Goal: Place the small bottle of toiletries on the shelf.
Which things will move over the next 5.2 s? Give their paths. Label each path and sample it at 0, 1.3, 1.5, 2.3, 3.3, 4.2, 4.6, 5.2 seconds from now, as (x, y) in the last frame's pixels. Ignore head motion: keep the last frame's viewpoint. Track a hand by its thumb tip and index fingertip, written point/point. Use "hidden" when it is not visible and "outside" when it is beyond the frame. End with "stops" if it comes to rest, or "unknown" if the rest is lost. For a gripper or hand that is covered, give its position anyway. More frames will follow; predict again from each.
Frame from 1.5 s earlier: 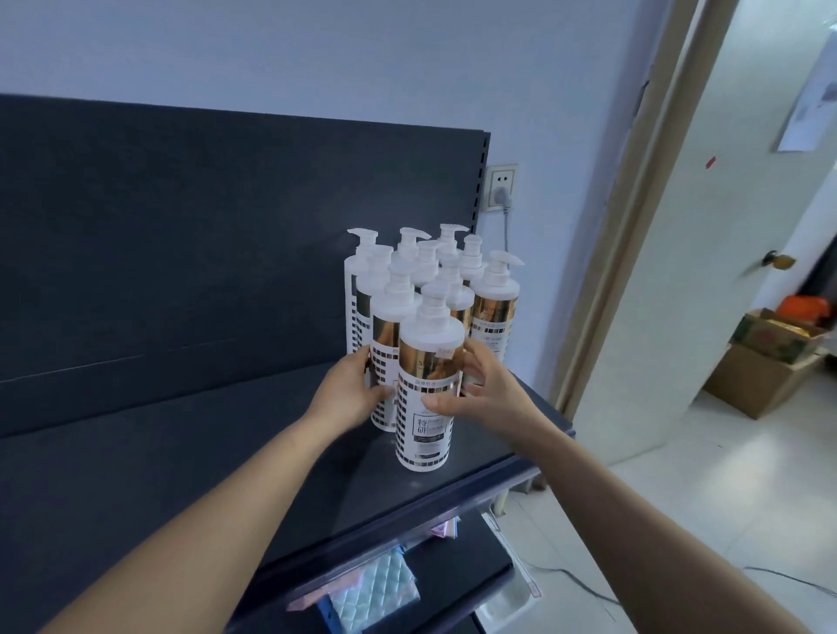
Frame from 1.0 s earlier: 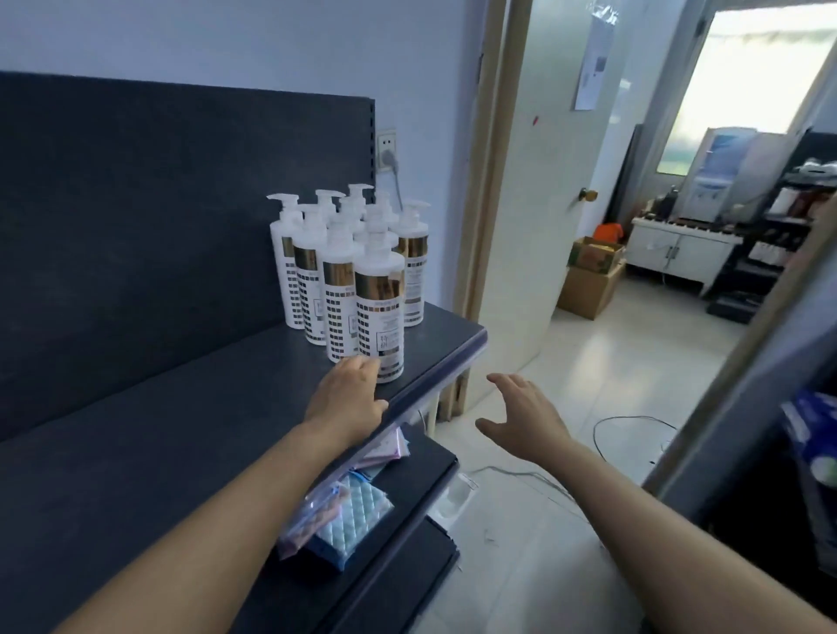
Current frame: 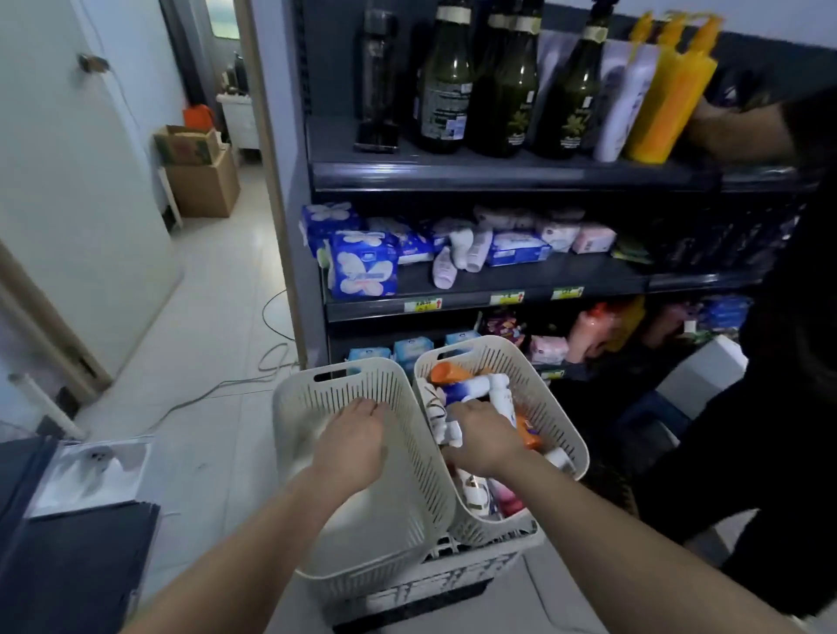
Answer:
small white and purple Lux bottle: hidden (470, 488) (477, 487) (336, 471) hidden hidden hidden hidden
small white and pink Dove bottle: hidden (494, 474) (497, 469) (386, 431) hidden hidden hidden hidden
left hand: (387, 441)/(387, 402) (468, 437)/(449, 418) (475, 436)/(450, 421) (342, 454)/(313, 425) unknown
right hand: (443, 450)/(450, 418) (481, 459)/(476, 430) (486, 460)/(481, 429) (358, 431)/(352, 407) unknown

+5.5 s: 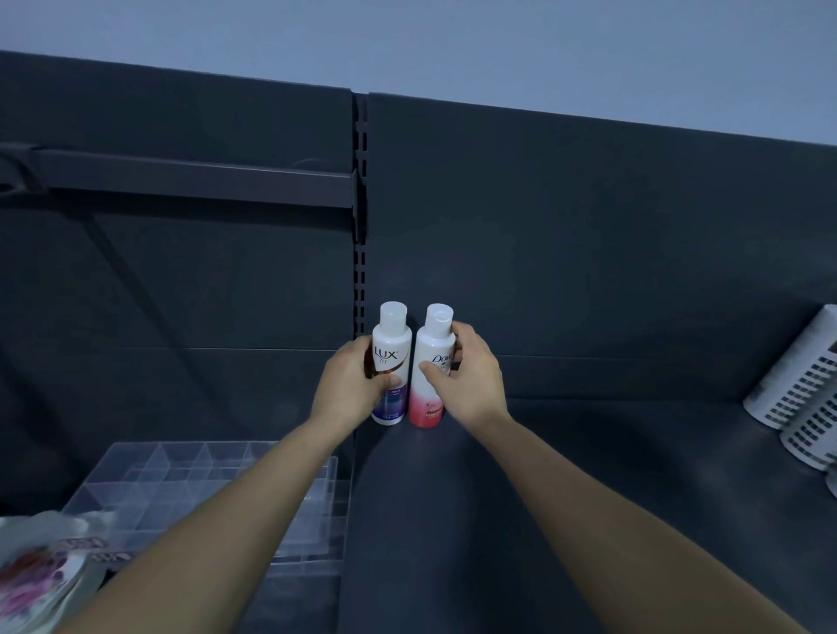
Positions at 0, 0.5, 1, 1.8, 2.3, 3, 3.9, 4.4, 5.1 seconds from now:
small white and purple Lux bottle: (391, 365) (391, 359) (391, 357) (377, 333) stops
left hand: (398, 380)/(388, 352) (398, 371)/(382, 343) (396, 367)/(379, 342) (555, 519)/(549, 438) outside unknown
right hand: (425, 364)/(440, 329) (418, 358)/(438, 324) (411, 358)/(438, 325) (653, 547)/(671, 481) outside unknown

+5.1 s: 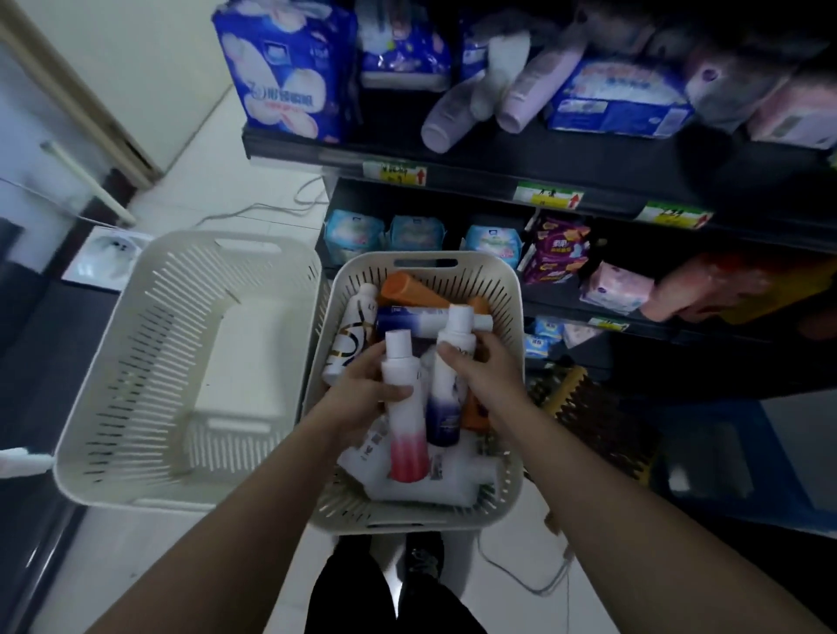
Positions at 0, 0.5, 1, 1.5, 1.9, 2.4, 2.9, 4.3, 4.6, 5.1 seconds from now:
small white and pink Dove bottle: (404, 408) (233, 439) outside hidden hidden hidden hidden hidden hidden hidden
small white and blue Dove bottle: (450, 376) (299, 380) outside hidden hidden hidden hidden hidden hidden hidden
left hand: (412, 391)/(407, 345) (226, 366)/(222, 364) outside unknown
right hand: (437, 342)/(453, 329) (256, 341)/(287, 311) outside unknown

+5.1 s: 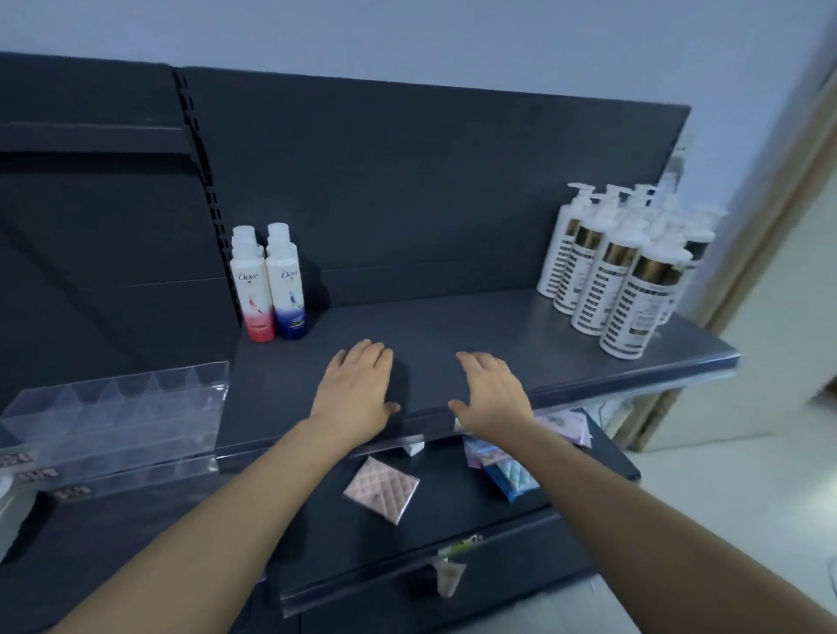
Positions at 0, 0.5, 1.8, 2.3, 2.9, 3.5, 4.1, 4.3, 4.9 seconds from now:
small white and purple Lux bottle: hidden hidden outside outside outside hidden outside outside (452, 620)
left hand: (401, 398)/(390, 340) (551, 573)/(563, 501) unknown
right hand: (448, 397)/(461, 347) (663, 627)/(682, 568) unknown

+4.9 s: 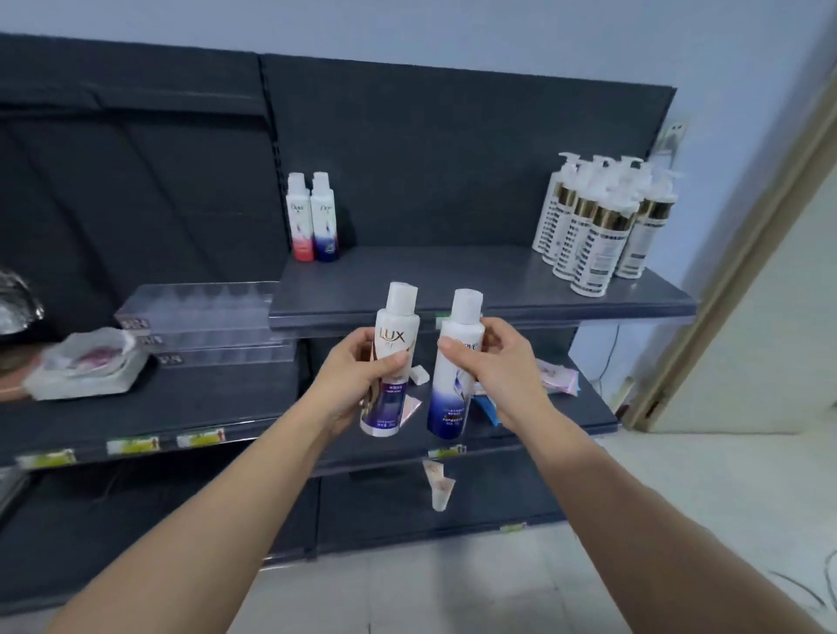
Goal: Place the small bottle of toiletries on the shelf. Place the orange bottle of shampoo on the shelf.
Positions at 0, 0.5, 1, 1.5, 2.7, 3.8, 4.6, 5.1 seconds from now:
small white and purple Lux bottle: (390, 362) (337, 256) (302, 230) (297, 232) (296, 215) stops
small white and blue Dove bottle: (455, 366) (377, 246) (335, 224) (323, 225) stops
left hand: (404, 359)/(398, 339) (345, 253)/(340, 241) (310, 234)/(303, 219) (305, 235)/(291, 220) (367, 241)/(365, 206) outside outside outside
right hand: (438, 345)/(457, 331) (362, 236)/(375, 221) (326, 220)/(336, 208) (315, 226)/(325, 215) (403, 260)/(417, 240) outside outside outside

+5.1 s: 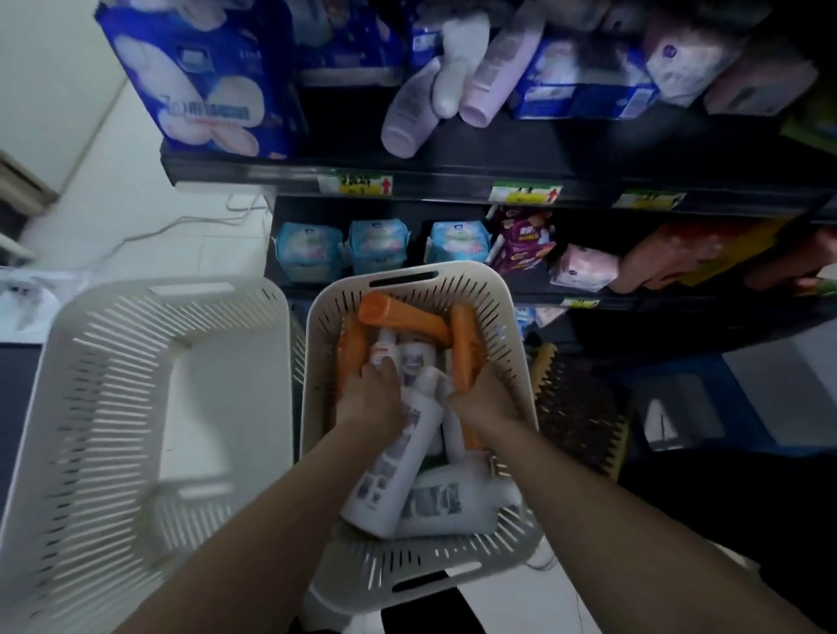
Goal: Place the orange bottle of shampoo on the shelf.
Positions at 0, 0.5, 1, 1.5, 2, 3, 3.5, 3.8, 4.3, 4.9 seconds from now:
small white and pink Dove bottle: (385, 362) (396, 403) (355, 388) (157, 453) hidden hidden hidden hidden hidden hidden
orange shampoo bottle: (467, 373) (460, 374) (411, 374) (267, 391) outside hidden hidden hidden hidden hidden
left hand: (398, 398)/(384, 359) (397, 429)/(402, 399) (379, 357)/(378, 363) (145, 405)/(193, 394) unknown
right hand: (438, 385)/(463, 379) (430, 365)/(448, 371) (370, 371)/(390, 353) (205, 397)/(244, 352) unknown

